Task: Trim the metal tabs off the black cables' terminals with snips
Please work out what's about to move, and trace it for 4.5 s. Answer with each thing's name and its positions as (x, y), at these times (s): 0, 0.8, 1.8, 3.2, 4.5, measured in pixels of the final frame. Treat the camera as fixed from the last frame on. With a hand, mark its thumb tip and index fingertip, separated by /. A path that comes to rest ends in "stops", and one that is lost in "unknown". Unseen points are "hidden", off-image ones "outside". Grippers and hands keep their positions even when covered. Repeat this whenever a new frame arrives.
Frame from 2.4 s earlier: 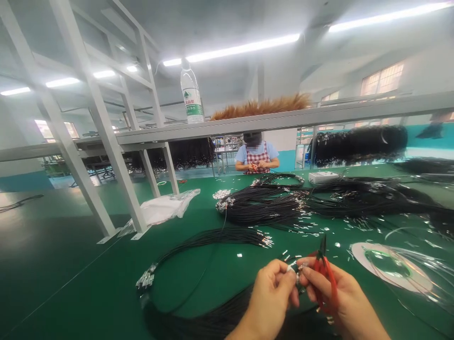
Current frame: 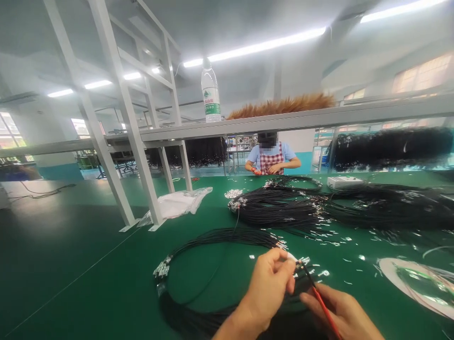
red-handled snips: hidden (329, 292) (350, 284) (348, 279) (335, 296)
black cable with metal terminal: (294, 274) (309, 279) (317, 287) (308, 282) (309, 296)
left hand: (298, 261)/(297, 269) (319, 273)/(308, 282) (322, 278)/(318, 294) (313, 270)/(309, 273) (306, 278)/(305, 267)

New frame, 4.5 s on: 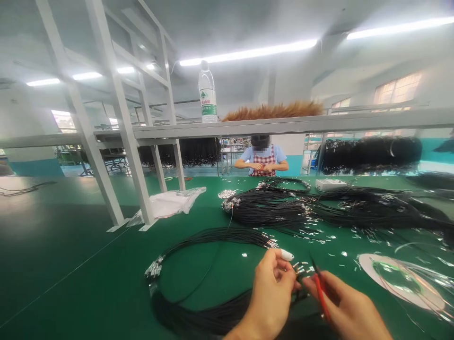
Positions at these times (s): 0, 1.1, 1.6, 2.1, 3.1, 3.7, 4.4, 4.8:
red-handled snips: (319, 287) hidden hidden (364, 275) (347, 285) (348, 285) (349, 284) (358, 284)
black cable with metal terminal: (297, 288) (298, 287) (302, 291) (270, 277) (264, 253) hidden hidden hidden
black cable with metal terminal: hidden hidden hidden hidden hidden (285, 271) (286, 277) (314, 277)
left hand: (294, 272)/(293, 262) (298, 280)/(296, 266) (301, 282)/(300, 274) (264, 283)/(272, 285) (258, 283)/(268, 283) (267, 290)/(281, 284) (277, 281)/(286, 270) (312, 281)/(318, 299)

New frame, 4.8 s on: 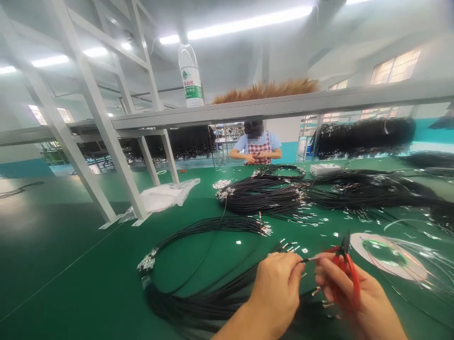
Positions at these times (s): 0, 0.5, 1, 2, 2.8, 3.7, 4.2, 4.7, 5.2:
red-handled snips: (346, 266) (339, 268) (337, 268) (334, 277) (328, 272) (326, 272) (312, 289) (311, 292) (316, 293)
black cable with metal terminal: (304, 262) (308, 272) (307, 275) (296, 272) (299, 274) (301, 276) (284, 258) (285, 256) (284, 263)
left hand: (302, 265)/(307, 282) (306, 267)/(310, 292) (315, 282)/(299, 297) (301, 270)/(292, 286) (306, 268)/(300, 288) (306, 269)/(305, 285) (287, 254)/(287, 269) (287, 257)/(284, 272) (289, 268)/(275, 279)
right hand: (321, 258)/(317, 261) (314, 263)/(311, 266) (313, 266)/(312, 277) (309, 269)/(308, 269) (305, 266)/(304, 271) (303, 266)/(304, 270) (289, 284)/(305, 302) (289, 286)/(306, 303) (293, 292)/(310, 308)

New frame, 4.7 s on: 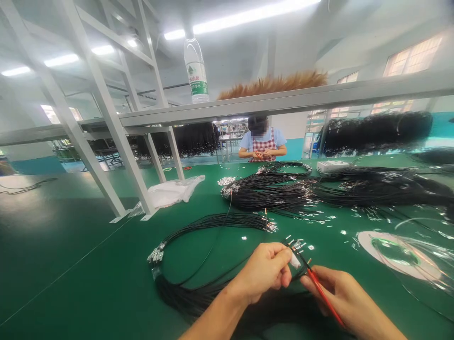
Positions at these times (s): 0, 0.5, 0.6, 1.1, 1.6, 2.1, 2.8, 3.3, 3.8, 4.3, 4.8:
red-handled snips: (318, 286) (323, 288) (323, 288) (315, 287) (328, 260) (337, 264) (348, 268) (337, 264) (311, 246) (306, 260) (305, 264)
black cable with metal terminal: (292, 251) (291, 257) (292, 258) (291, 268) (301, 263) (307, 266) (303, 264) (311, 272) (291, 251) (291, 262) (290, 267)
left hand: (294, 252)/(291, 267) (297, 262)/(282, 272) (297, 264)/(283, 275) (291, 282)/(280, 292) (309, 267)/(295, 280) (317, 267)/(306, 274) (304, 268)/(309, 279) (316, 272)/(312, 280) (296, 256)/(291, 249) (293, 255)/(284, 239) (287, 252)/(285, 243)
right hand: (295, 280)/(313, 297) (300, 286)/(316, 302) (301, 288)/(316, 302) (296, 292)/(310, 301) (310, 259)/(305, 260) (311, 260)/(314, 268) (327, 256)/(329, 276) (315, 261)/(316, 267) (293, 241)/(293, 254) (284, 260)/(292, 268) (285, 263)/(291, 267)

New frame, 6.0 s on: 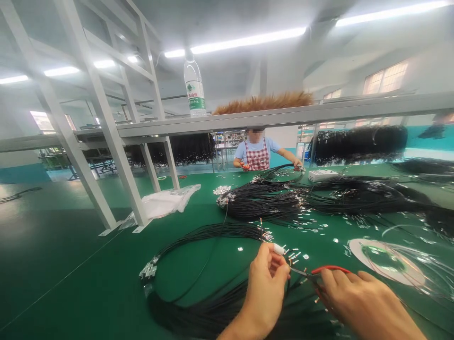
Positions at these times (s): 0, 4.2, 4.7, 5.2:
red-handled snips: (321, 273) (326, 247) (322, 250) (318, 253)
black cable with metal terminal: hidden (292, 256) (296, 267) (297, 270)
right hand: (325, 278)/(331, 292) (304, 245)/(297, 247) unknown

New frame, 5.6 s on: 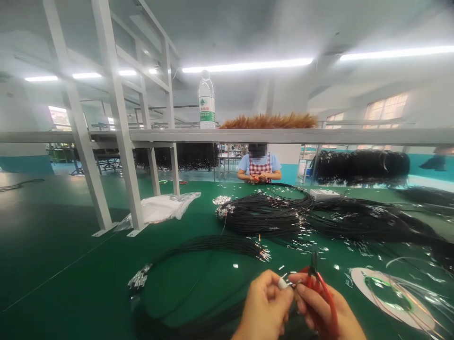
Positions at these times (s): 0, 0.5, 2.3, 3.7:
black cable with metal terminal: (293, 288) (287, 287) (276, 278) (290, 287)
left hand: (299, 285)/(287, 293) (281, 293)/(287, 302) (282, 275)/(272, 279) (299, 284)/(290, 293)

